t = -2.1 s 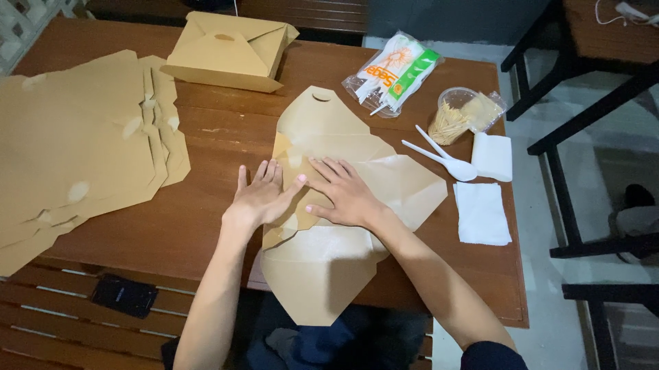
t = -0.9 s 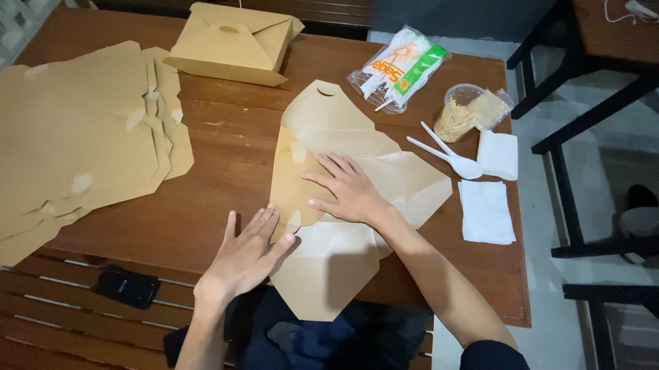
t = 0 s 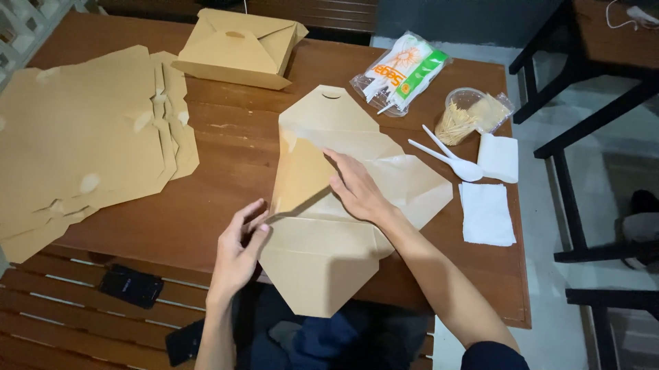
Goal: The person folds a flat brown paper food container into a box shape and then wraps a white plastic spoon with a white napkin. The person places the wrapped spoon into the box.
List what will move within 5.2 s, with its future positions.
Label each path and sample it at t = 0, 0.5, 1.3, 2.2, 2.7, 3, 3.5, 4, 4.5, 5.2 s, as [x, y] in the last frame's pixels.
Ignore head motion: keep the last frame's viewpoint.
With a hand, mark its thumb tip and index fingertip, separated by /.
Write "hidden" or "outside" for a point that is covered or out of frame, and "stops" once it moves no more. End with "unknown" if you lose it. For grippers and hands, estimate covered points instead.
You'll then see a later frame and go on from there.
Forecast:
brown paper food container: [334, 193] [313, 190] [265, 183] [285, 191] [281, 185] [270, 178] [224, 157] [215, 157] stops
white plastic spoon: [451, 161] [451, 161] [451, 161] [451, 161] [451, 161] [451, 161] [451, 161] [446, 156] [442, 152] [402, 168]
left hand: [266, 227]/[262, 201] [224, 227]/[221, 203] [173, 198]/[181, 199] [222, 263]/[215, 231] [234, 223]/[214, 197] [217, 210]/[195, 183] [176, 201]/[152, 191] [163, 221]/[131, 235] [390, 172]/[392, 166] [369, 149]/[367, 142]
right hand: [332, 175]/[323, 149] [361, 157]/[368, 148] [359, 168]/[382, 187] [346, 191]/[354, 160] [334, 189]/[346, 133] [331, 181]/[326, 152] [326, 185]/[327, 148] [413, 158]/[412, 153] [444, 156]/[444, 151] [405, 170]/[401, 169]

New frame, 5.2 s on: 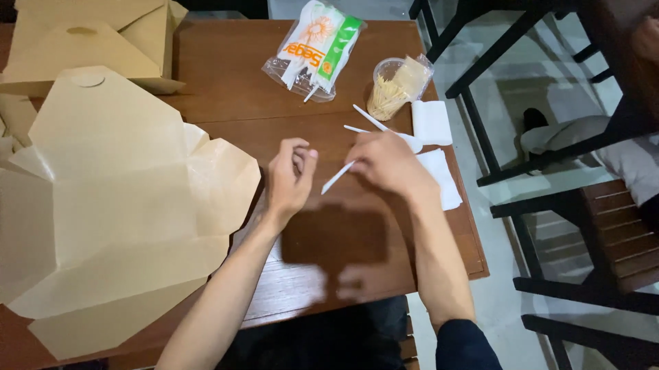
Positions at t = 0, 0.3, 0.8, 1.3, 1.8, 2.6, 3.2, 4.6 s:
white plastic spoon: [350, 165] [325, 193] stops
white paper napkin: [441, 178] [441, 178] [441, 178] [430, 180] [433, 180] [311, 156] [297, 147] [291, 142]
left hand: [311, 153]/[306, 146] [287, 142]/[288, 142] [297, 146]/[293, 145] [299, 147]/[295, 145] [298, 147]/[294, 146] [309, 151]/[316, 146] [288, 140]/[296, 132] [291, 134]/[291, 129]
right hand: [354, 166]/[349, 165] [329, 201]/[325, 207] [429, 159]/[443, 156] [435, 162]/[454, 153] [442, 155]/[447, 153] [338, 107]/[342, 94] [399, 85]/[378, 87] [300, 139]/[290, 135]

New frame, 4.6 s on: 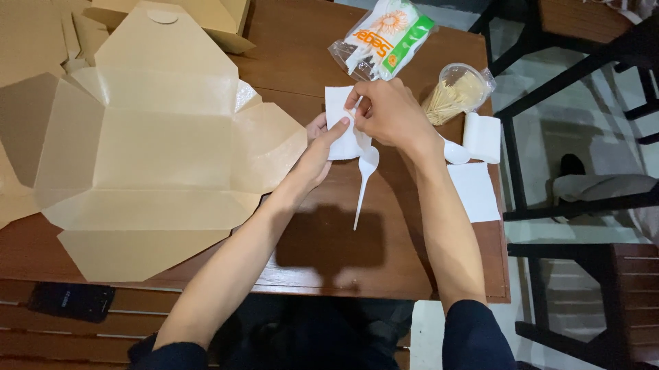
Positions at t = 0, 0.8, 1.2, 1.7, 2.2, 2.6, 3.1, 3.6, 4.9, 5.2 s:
white plastic spoon: [364, 182] [364, 182] [365, 184] [355, 123] [354, 122] [356, 121] [353, 124] [357, 127] [353, 126] [352, 125]
white paper napkin: [346, 123] [344, 118] [343, 117] [353, 119] [356, 123] [358, 125] [356, 130] [357, 134] [348, 137] [348, 137]
left hand: [350, 114]/[348, 111] [349, 113]/[348, 109] [341, 111]/[337, 106] [358, 120]/[354, 117] [366, 124]/[364, 117] [361, 125]/[362, 122] [360, 120]/[357, 124] [359, 123]/[355, 123] [354, 122]/[351, 125] [347, 119]/[350, 123]
right hand: [363, 118]/[354, 112] [362, 122]/[360, 110] [365, 187]/[367, 178] [360, 137]/[357, 127] [364, 134]/[364, 130] [364, 131]/[363, 129] [372, 131]/[383, 117] [356, 138]/[367, 123] [360, 145]/[354, 130] [353, 139]/[362, 124]

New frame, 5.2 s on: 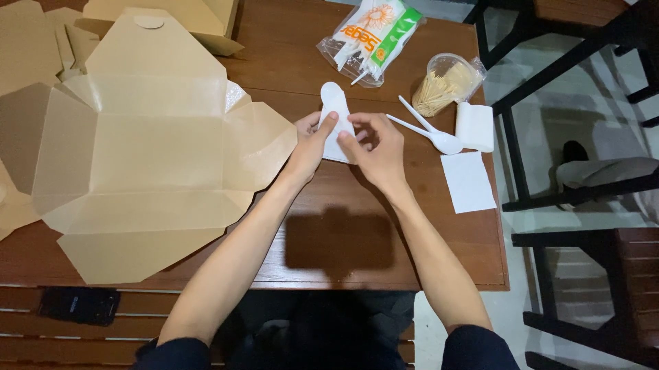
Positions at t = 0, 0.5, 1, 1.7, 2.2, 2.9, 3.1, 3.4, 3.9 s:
left hand: [336, 114]/[340, 119] [349, 119]/[344, 116] [344, 115]/[343, 117] [331, 107]/[334, 113] [345, 115]/[339, 117] [341, 114]/[337, 118] [341, 115]/[336, 119] [336, 111]/[336, 118] [341, 112]/[340, 120]
right hand: [342, 133]/[349, 118] [349, 133]/[359, 116] [347, 137]/[361, 116] [351, 137]/[350, 137] [352, 131]/[351, 131] [355, 135]/[353, 136] [355, 137]/[352, 136] [353, 135]/[352, 133] [345, 132]/[345, 135]

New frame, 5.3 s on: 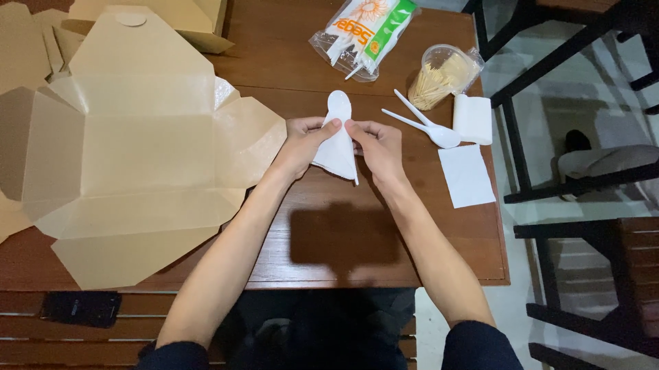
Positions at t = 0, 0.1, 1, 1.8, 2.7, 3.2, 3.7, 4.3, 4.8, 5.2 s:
white plastic spoon: [345, 133] [345, 133] [349, 138] [344, 129] [338, 122] [332, 117] [321, 109] [332, 108] stops
white paper napkin: [337, 147] [337, 147] [340, 150] [336, 143] [332, 136] [327, 131] [321, 123] [334, 124] [340, 126] [340, 127]
left hand: [341, 119]/[338, 125] [342, 119]/[339, 124] [344, 127]/[342, 129] [340, 117]/[337, 120] [337, 112]/[334, 114] [327, 106]/[327, 109] [308, 101]/[308, 105] [324, 106]/[322, 109] [335, 110]/[326, 100] [334, 110]/[327, 102]
right hand: [344, 122]/[342, 127] [345, 121]/[343, 127] [352, 114]/[352, 119] [341, 126]/[341, 127] [340, 126]/[338, 136] [339, 129]/[337, 137] [338, 132]/[338, 141] [346, 122]/[350, 113] [354, 122]/[356, 113] [358, 121]/[356, 114]

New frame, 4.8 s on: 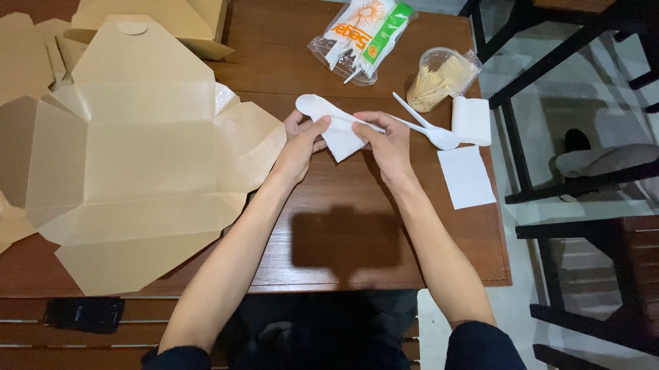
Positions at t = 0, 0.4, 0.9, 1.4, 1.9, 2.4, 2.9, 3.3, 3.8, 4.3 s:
white plastic spoon: [335, 115] [334, 115] [333, 117] [332, 113] [328, 117] [322, 116] [324, 107] [323, 104] [322, 99] [317, 105]
white paper napkin: [339, 129] [339, 131] [336, 131] [334, 127] [331, 127] [322, 126] [320, 118] [316, 115] [316, 112] [312, 118]
left hand: [333, 114]/[325, 104] [332, 114]/[325, 106] [329, 115]/[318, 107] [331, 114]/[313, 104] [327, 110]/[311, 103] [319, 107]/[305, 101] [343, 120]/[338, 121] [343, 114]/[336, 121] [340, 116]/[332, 121] [336, 115]/[328, 112]
right hand: [352, 126]/[355, 116] [356, 124]/[354, 117] [351, 129]/[351, 119] [349, 127]/[352, 117] [344, 133]/[349, 121] [338, 146]/[335, 143] [334, 138]/[331, 142] [332, 135]/[329, 141] [331, 133]/[329, 137] [329, 139]/[326, 139]

